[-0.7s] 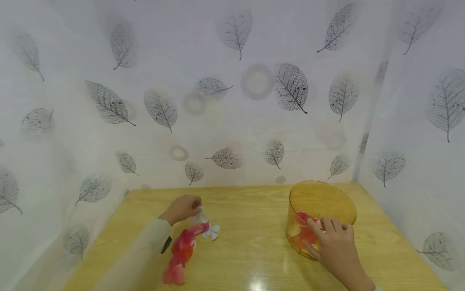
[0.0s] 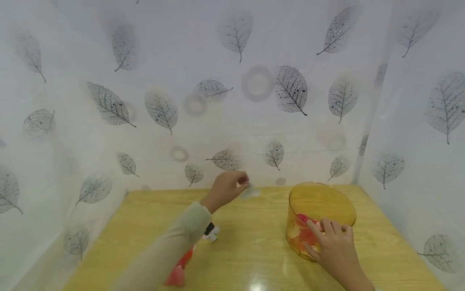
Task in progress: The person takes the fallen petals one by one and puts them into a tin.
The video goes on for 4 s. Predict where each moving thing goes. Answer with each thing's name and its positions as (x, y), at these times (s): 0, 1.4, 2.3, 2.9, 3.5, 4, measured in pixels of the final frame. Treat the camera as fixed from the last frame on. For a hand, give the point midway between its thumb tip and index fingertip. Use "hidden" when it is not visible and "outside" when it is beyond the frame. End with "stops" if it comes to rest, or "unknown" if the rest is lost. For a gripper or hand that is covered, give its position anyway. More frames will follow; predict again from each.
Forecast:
white flower-shaped petal: (250, 192) (302, 234) stops
left hand: (249, 186) (306, 196) (239, 206) (207, 224) (206, 227) (206, 217)

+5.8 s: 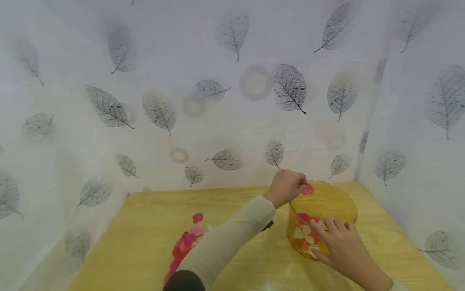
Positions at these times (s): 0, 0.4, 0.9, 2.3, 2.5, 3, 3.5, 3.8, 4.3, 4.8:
round pink petal: (307, 190) (306, 241) stops
white four-lobed petal: (210, 228) (210, 228) (210, 228) (210, 228) (210, 228) (210, 228) (210, 232) (210, 233) (211, 232) (223, 212)
left hand: (306, 187) (306, 191) (284, 192) (213, 233) (213, 233) (211, 231) (209, 228) (209, 229) (208, 227) (219, 209)

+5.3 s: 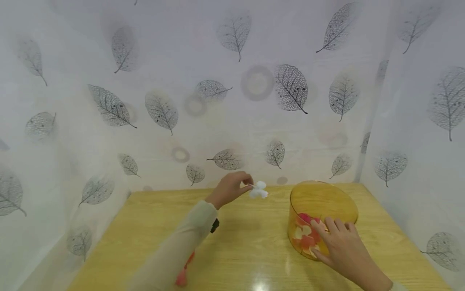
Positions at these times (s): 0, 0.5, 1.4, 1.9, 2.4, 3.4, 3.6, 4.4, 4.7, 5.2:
white four-lobed petal: (259, 190) (301, 190) hidden hidden hidden hidden hidden hidden hidden hidden
deep pink petal: hidden (188, 239) (188, 239) (188, 239) (188, 239) (189, 236) (189, 235) (196, 221) (221, 203) (293, 190)
left hand: (252, 189) (295, 187) (316, 202) (254, 206) (199, 227) (192, 236) (192, 237) (199, 223) (225, 207) (294, 193)

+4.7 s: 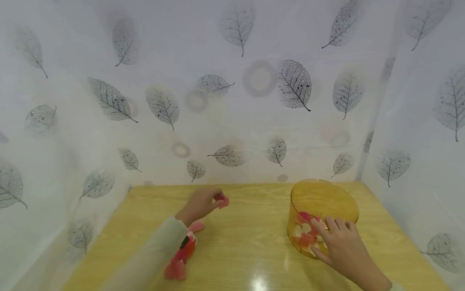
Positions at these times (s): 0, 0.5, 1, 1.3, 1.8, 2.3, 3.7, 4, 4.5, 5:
deep pink petal: (222, 200) (295, 189) (304, 196) hidden hidden hidden hidden hidden hidden hidden
left hand: (226, 204) (295, 192) (305, 189) (303, 188) (264, 194) (201, 204) (198, 211) (197, 213) (197, 212) (198, 208)

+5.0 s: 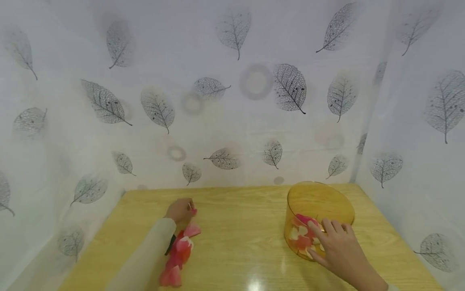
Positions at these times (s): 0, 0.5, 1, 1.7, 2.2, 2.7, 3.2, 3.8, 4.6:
small magenta petal: (193, 210) (234, 188) (290, 188) hidden hidden hidden hidden hidden hidden
light pink petal: (193, 230) (193, 230) (193, 230) (193, 230) (193, 230) (193, 230) (193, 230) (196, 229) (201, 220)
left hand: (194, 211) (237, 191) (289, 189) (293, 191) (254, 198) (197, 217) (194, 233) (196, 233) (201, 219)

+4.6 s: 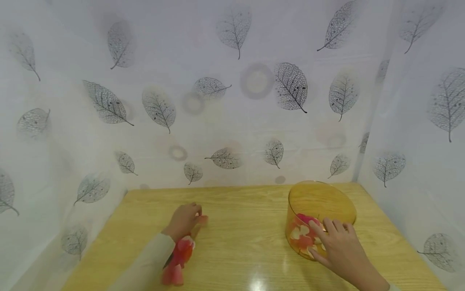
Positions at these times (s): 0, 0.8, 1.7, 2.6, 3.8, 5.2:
light pink petal: (202, 220) (260, 185) (310, 206) hidden hidden hidden
red petal: (184, 234) (184, 234) (184, 234) (184, 234) (185, 233) (204, 211)
left hand: (202, 218) (260, 184) (312, 198) (256, 209) (185, 247) (208, 214)

